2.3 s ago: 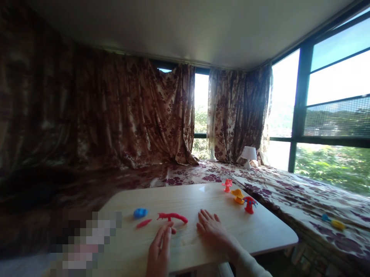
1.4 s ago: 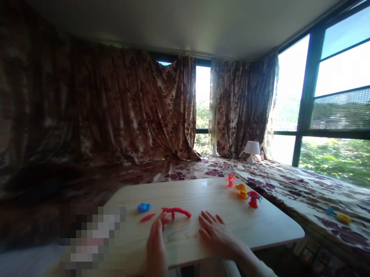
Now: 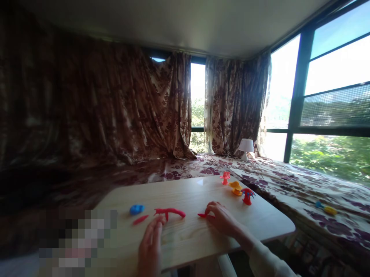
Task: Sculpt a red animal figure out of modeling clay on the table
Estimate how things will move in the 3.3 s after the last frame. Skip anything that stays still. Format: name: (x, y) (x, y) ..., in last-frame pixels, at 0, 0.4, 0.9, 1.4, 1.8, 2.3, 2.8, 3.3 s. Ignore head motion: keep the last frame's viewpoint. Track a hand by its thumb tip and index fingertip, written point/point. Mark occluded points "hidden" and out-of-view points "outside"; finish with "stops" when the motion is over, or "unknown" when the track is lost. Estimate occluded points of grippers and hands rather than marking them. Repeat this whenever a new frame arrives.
rolled red clay strip: (204, 215) (183, 229) (180, 231) (189, 230) (204, 215) (184, 225) (179, 229) (179, 231)
small red clay piece: hidden hidden hidden (167, 237) (161, 234) (153, 229) stops
left hand: (161, 224)/(162, 218) (184, 230)/(184, 225) (182, 229)/(186, 229) (176, 230)/(177, 238) (156, 222)/(158, 219) (177, 225)/(179, 222) (176, 226)/(179, 234) (174, 229)/(175, 241)
right hand: (209, 217)/(205, 217) (188, 231)/(182, 232) (182, 234)/(177, 236) (187, 230)/(184, 236) (202, 215)/(198, 214) (184, 225)/(182, 228) (181, 229)/(179, 233) (186, 232)/(182, 228)

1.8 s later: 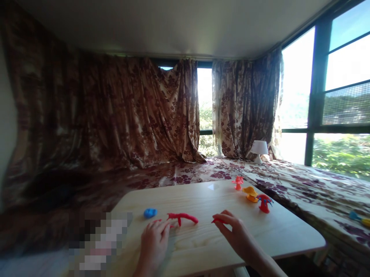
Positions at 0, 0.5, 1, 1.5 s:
rolled red clay strip: (217, 222) (198, 231) (193, 236) (193, 237)
small red clay piece: (176, 239) (167, 234) stops
left hand: (169, 227)/(171, 224) (190, 231)/(192, 228) (190, 233)/(193, 240) (188, 236)/(189, 247)
right hand: (216, 222)/(211, 221) (198, 231)/(196, 234) (195, 235)/(193, 240) (200, 239)/(196, 235)

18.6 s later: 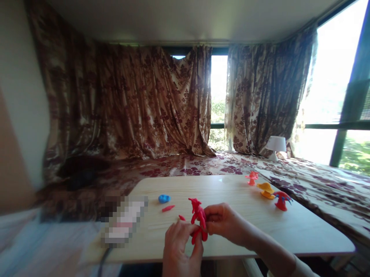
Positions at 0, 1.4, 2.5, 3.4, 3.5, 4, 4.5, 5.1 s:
red clay animal figure: (201, 215) (197, 210) (198, 216) (196, 213) (196, 212) (204, 197) (204, 205) (204, 205)
rolled red clay strip: (194, 237) (194, 232) (196, 231) (201, 233) (201, 232) (211, 206) (208, 214) (208, 214)
small red clay piece: (182, 218) (182, 218) (182, 218) (182, 218) (182, 218) (182, 218) (184, 220) (209, 235)
left hand: (200, 231)/(203, 231) (200, 234)/(198, 230) (190, 222)/(197, 241) (196, 227)/(199, 244) (196, 226)/(199, 242) (178, 227)/(179, 233) (179, 217)/(185, 214) (209, 232)/(212, 247)
right hand: (199, 231)/(198, 226) (199, 226)/(197, 229) (200, 228)/(201, 234) (202, 225)/(199, 227) (202, 226)/(199, 227) (210, 199)/(211, 205) (216, 204)/(213, 206) (210, 238)/(206, 243)

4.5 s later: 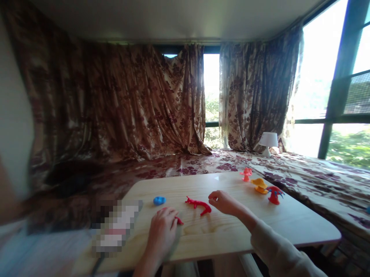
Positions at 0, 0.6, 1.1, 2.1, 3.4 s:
small red clay piece: (180, 221) (205, 234) (203, 239) (147, 238) (191, 228)
left hand: (175, 218)/(181, 214) (204, 232)/(207, 246) (203, 234)/(204, 249) (144, 240)/(149, 237) (189, 229)/(192, 236)
right hand: (212, 202)/(209, 205) (206, 237)/(201, 242) (205, 239)/(200, 246) (166, 205)/(161, 209) (192, 227)/(187, 226)

